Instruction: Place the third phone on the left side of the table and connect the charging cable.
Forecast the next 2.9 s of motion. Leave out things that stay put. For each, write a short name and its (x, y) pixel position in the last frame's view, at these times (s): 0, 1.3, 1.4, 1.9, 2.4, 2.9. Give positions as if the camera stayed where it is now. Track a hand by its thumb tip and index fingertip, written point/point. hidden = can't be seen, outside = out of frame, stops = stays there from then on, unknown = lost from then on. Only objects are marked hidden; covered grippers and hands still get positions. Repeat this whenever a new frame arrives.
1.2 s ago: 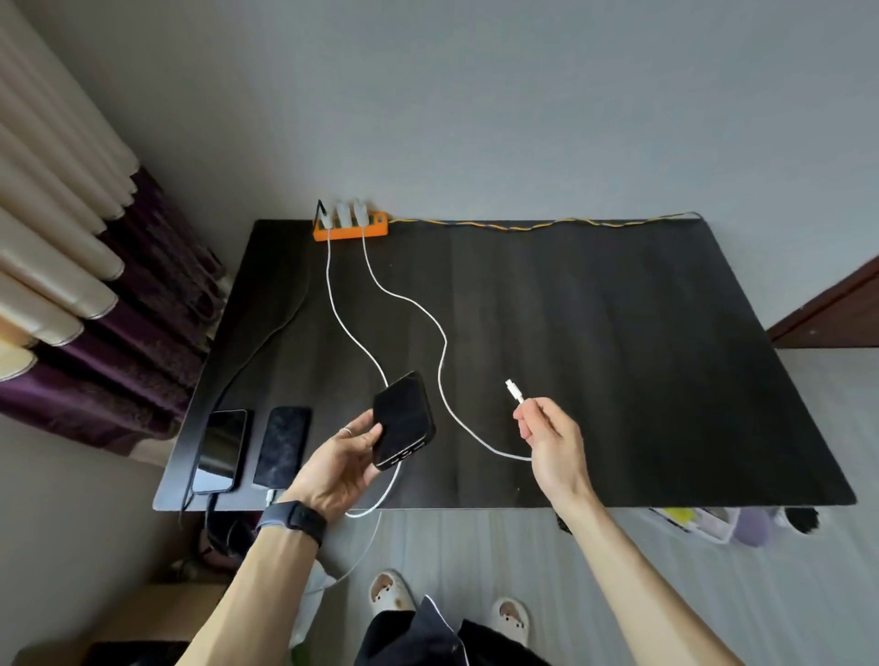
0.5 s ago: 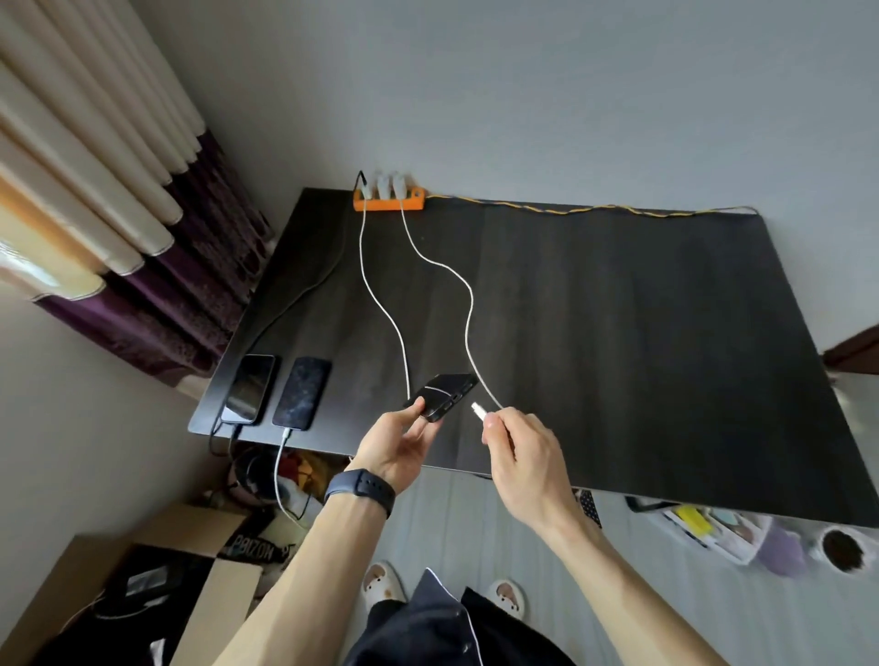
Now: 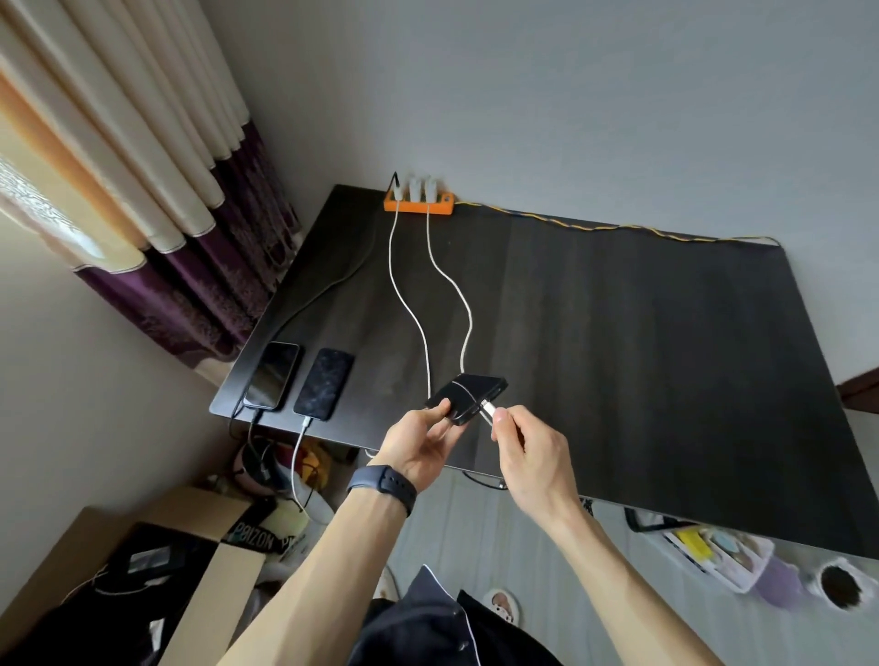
black smartphone: (467, 397) (430, 433) (416, 441) (372, 400) (383, 397) (378, 395)
white charging cable: (470, 327) (466, 317) (459, 317) (444, 323) stops
left hand: (455, 411)/(459, 407) (407, 447)/(406, 399) (396, 452)/(398, 408) (329, 406)/(336, 369) (323, 417)/(333, 380) (326, 414)/(332, 379)
right hand: (504, 413)/(504, 445) (440, 440)/(442, 449) (428, 448)/(431, 455) (382, 403)/(386, 414) (391, 402)/(404, 406) (391, 393)/(402, 394)

